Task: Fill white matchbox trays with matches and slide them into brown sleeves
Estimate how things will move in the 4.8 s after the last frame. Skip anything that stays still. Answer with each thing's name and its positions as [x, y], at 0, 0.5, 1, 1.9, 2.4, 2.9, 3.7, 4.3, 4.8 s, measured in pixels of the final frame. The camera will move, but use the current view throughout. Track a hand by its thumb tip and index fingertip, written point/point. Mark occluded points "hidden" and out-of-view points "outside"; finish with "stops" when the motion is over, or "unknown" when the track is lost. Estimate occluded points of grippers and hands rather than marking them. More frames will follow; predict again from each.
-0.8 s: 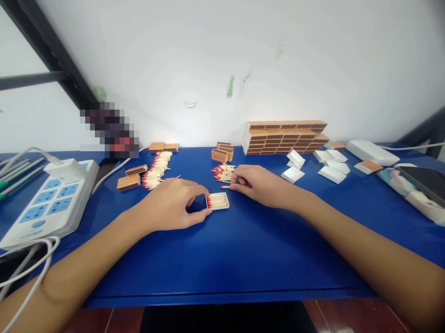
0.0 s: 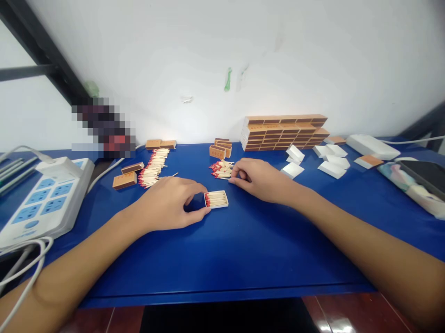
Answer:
red-tipped match: hidden [222, 180] [221, 180] [222, 180] [222, 180] [216, 196] [216, 195] hidden hidden
right hand: [232, 179]/[237, 181] [230, 179]/[229, 180] [229, 179]/[232, 183] [230, 178]/[228, 179] [230, 179]/[232, 183] [224, 194]/[227, 199] [225, 192]/[231, 197] [222, 197]/[217, 202] [223, 197]/[213, 204]

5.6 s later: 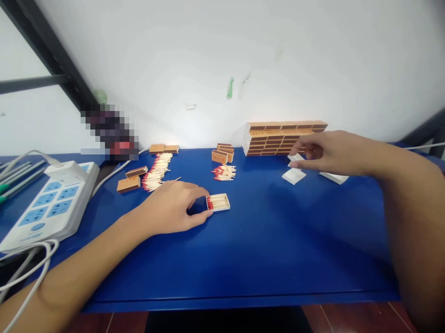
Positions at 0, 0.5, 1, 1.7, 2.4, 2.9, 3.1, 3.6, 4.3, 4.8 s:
white tray full of matches: [218, 203] [217, 201] [217, 201] [223, 198] [218, 196] [217, 195] [215, 193] [214, 190] [213, 187] [218, 194]
brown matchbox sleeve: [220, 157] [220, 157] [220, 157] [220, 157] [220, 157] [217, 157] [218, 156] [218, 157] [251, 179] [243, 193]
empty white matchbox tray: [293, 176] [293, 176] [272, 189] [248, 200] [276, 178] [296, 174] stops
left hand: [209, 211]/[208, 204] [208, 209]/[208, 201] [208, 209]/[208, 200] [214, 208]/[214, 199] [210, 205]/[208, 197] [208, 203]/[207, 195] [207, 202]/[206, 194] [206, 199]/[204, 192] [206, 197]/[203, 190] [210, 204]/[208, 198]
right hand: [289, 164]/[292, 159] [272, 176]/[293, 182] [275, 202]/[270, 187] [248, 209]/[240, 200] [268, 185]/[262, 170] [216, 155]/[223, 156] [218, 154]/[223, 155] [216, 156]/[216, 151] [244, 170]/[242, 176] [242, 204]/[236, 192]

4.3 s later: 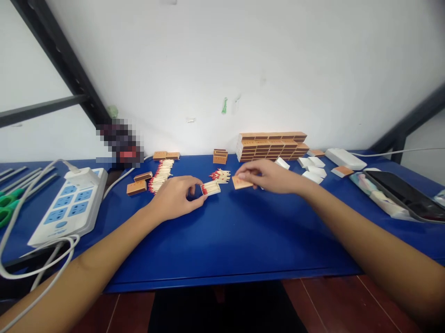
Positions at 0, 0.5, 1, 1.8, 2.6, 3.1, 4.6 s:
white tray full of matches: [211, 189] [215, 195] [217, 193] [212, 202] hidden hidden hidden
brown matchbox sleeve: [243, 182] [236, 193] [232, 191] [224, 199] [309, 143] [307, 144] [299, 142]
white matchbox tray: [280, 170] [280, 170] [280, 170] [280, 170] [280, 170] [280, 170] [272, 177]
left hand: [205, 197]/[203, 192] [209, 203]/[206, 198] [211, 201]/[210, 194] [218, 206]/[221, 193] [219, 198]/[218, 200] stops
right hand: [237, 174]/[235, 179] [236, 202]/[230, 193] [233, 200]/[226, 187] [219, 216]/[208, 196] [302, 149]/[302, 142] [303, 147]/[305, 145] [272, 174]/[272, 172]

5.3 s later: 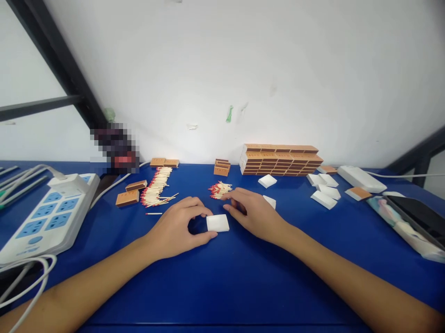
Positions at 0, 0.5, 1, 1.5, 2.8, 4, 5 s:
small bunch of red-tipped matches: hidden [226, 204] [222, 204] [222, 204] [225, 207] [225, 206] [217, 224]
left hand: [216, 236]/[213, 221] [213, 236]/[210, 221] [211, 231]/[209, 221] [209, 228]/[207, 218] stops
right hand: [226, 208]/[220, 206] [228, 203]/[232, 207] [224, 203]/[220, 199] [226, 204]/[230, 207] [230, 206]/[233, 210] [229, 205]/[232, 209] [223, 202]/[220, 202]

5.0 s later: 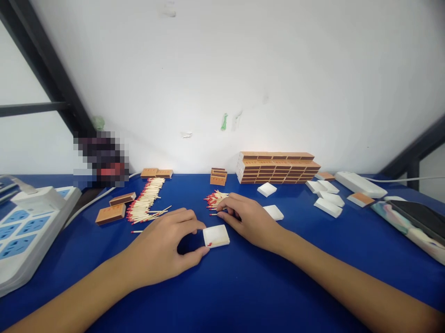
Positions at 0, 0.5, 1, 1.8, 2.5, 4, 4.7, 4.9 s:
red-tipped match: [216, 215] [216, 215] [218, 216] [216, 234] [216, 234] hidden hidden hidden
red-tipped match: hidden hidden hidden hidden [224, 213] [228, 215] [218, 235] [217, 238]
right hand: [222, 213]/[218, 214] [221, 214]/[219, 215] [222, 214]/[223, 217] [228, 208]/[227, 210] [229, 212]/[233, 215] [234, 212]/[236, 217] [224, 231]/[226, 236] [222, 228]/[224, 234]

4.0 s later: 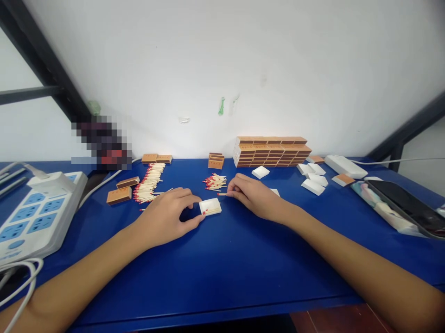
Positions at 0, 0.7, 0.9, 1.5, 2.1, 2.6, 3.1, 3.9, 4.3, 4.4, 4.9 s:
red-tipped match: [224, 194] [214, 211] [214, 213] hidden hidden hidden hidden hidden hidden hidden hidden
red-tipped match: hidden hidden hidden [215, 193] [215, 196] [212, 209] hidden hidden hidden hidden hidden
right hand: [229, 191]/[231, 196] [220, 207]/[222, 211] [218, 205]/[220, 210] [221, 194]/[218, 194] [221, 195]/[223, 197] [220, 197]/[223, 199] [224, 189]/[227, 190] [227, 185]/[226, 184] [224, 186]/[228, 187] [224, 187]/[227, 188] [230, 186]/[233, 189]

